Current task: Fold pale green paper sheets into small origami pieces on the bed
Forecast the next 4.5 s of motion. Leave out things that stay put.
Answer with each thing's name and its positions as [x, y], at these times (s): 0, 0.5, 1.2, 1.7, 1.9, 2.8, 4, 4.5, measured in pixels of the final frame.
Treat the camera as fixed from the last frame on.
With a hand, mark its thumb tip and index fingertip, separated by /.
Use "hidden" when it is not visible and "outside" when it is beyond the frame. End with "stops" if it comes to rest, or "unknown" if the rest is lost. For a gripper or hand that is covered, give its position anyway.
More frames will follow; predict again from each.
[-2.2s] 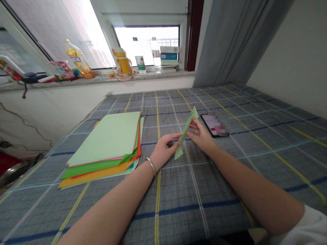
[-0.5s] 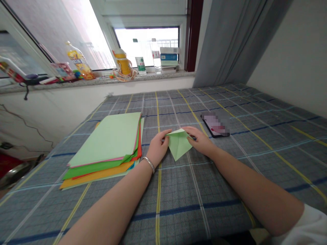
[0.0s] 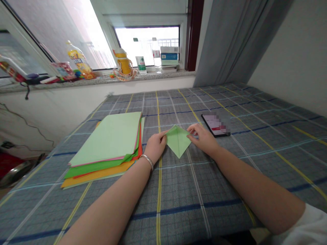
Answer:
left hand: [165, 136]/[170, 132] [165, 142]/[170, 133] [165, 143]/[171, 135] [166, 146]/[170, 137] [166, 146]/[170, 137] [179, 150]/[176, 137] [177, 144]/[175, 133] [176, 152]/[168, 139]
right hand: [189, 136]/[187, 132] [195, 140]/[195, 141] [190, 142]/[187, 142] [188, 147]/[187, 150] [188, 147]/[187, 150] [178, 158]/[176, 138] [180, 147]/[183, 134] [186, 150]/[189, 139]

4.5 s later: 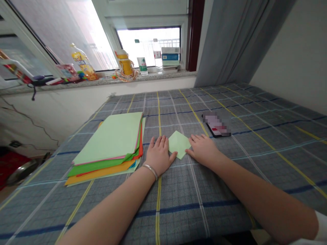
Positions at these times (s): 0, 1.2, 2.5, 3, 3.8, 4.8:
left hand: [176, 152]/[169, 139] [166, 144]/[163, 142] [176, 152]/[175, 151] [175, 149]/[176, 147] [177, 148]/[178, 148] [175, 147]/[173, 149]
right hand: [186, 150]/[189, 139] [184, 150]/[180, 140] [188, 153]/[184, 148] [185, 150]/[181, 149] [186, 148]/[185, 149] [184, 147]/[182, 145]

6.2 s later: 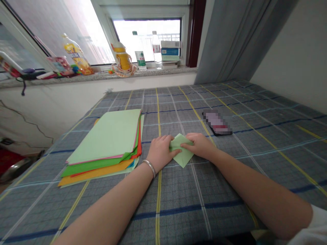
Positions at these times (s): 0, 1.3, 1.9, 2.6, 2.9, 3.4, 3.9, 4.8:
left hand: [180, 150]/[173, 143] [178, 144]/[173, 151] [170, 145]/[169, 146] [165, 149]/[163, 152] [167, 149]/[165, 151] [167, 146]/[164, 149] [165, 147]/[161, 150] [175, 143]/[175, 141]
right hand: [181, 145]/[186, 148] [183, 144]/[191, 150] [185, 140]/[189, 143] [186, 139]/[190, 143] [188, 138]/[192, 141] stops

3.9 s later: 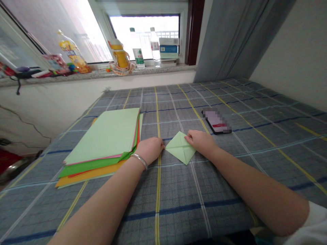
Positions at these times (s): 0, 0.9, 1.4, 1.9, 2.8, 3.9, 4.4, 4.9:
left hand: [164, 146]/[160, 149] [174, 141]/[174, 140] [176, 141]/[174, 138] [185, 143]/[184, 134] [186, 143]/[183, 133] [171, 145]/[173, 133] [169, 145]/[172, 133] [165, 136]/[172, 132]
right hand: [186, 136]/[190, 140] [186, 136]/[190, 139] [186, 135]/[190, 139] [186, 135]/[190, 139] [191, 143]/[201, 146] [200, 146]/[206, 144] [188, 138]/[189, 138] [189, 141]/[189, 140]

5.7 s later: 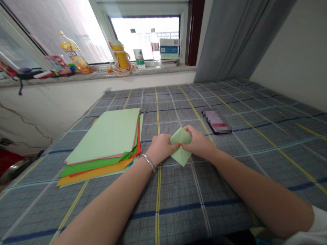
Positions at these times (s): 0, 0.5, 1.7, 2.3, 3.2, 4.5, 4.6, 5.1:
folded pale green origami paper: [181, 145] [182, 143] [178, 136] [180, 136] [186, 131] [186, 141] stops
left hand: [180, 144]/[174, 148] [180, 143]/[176, 146] [177, 140]/[178, 136] [175, 141]/[177, 137] [171, 137]/[168, 141] [182, 145]/[181, 138] [184, 149]/[182, 143] [184, 154]/[184, 144]
right hand: [183, 145]/[183, 134] [186, 144]/[184, 130] [183, 133]/[185, 134] [185, 133]/[187, 135] [193, 127]/[194, 127] [186, 153]/[180, 141] [186, 155]/[179, 135] [193, 134]/[188, 132]

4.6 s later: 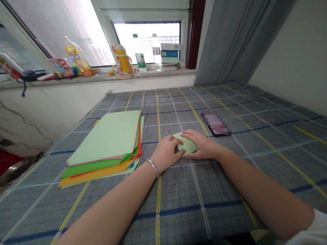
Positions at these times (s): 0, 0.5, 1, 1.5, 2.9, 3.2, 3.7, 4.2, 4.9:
folded pale green origami paper: [186, 144] [188, 143] [183, 146] [182, 149] [182, 142] [181, 142] [182, 144] [183, 144] [180, 143]
left hand: [184, 151]/[183, 145] [184, 156]/[185, 146] [168, 150]/[179, 145] [174, 159]/[177, 148] [172, 146]/[171, 148] [175, 149]/[174, 149] [175, 151]/[172, 152] [174, 149]/[171, 152] [173, 147]/[167, 152]
right hand: [186, 157]/[179, 137] [193, 136]/[188, 135] [191, 139]/[190, 137] [192, 142]/[189, 140] [189, 150]/[187, 146] [191, 147]/[191, 149] [200, 148]/[201, 150] [200, 149]/[197, 144] [183, 143]/[190, 146]

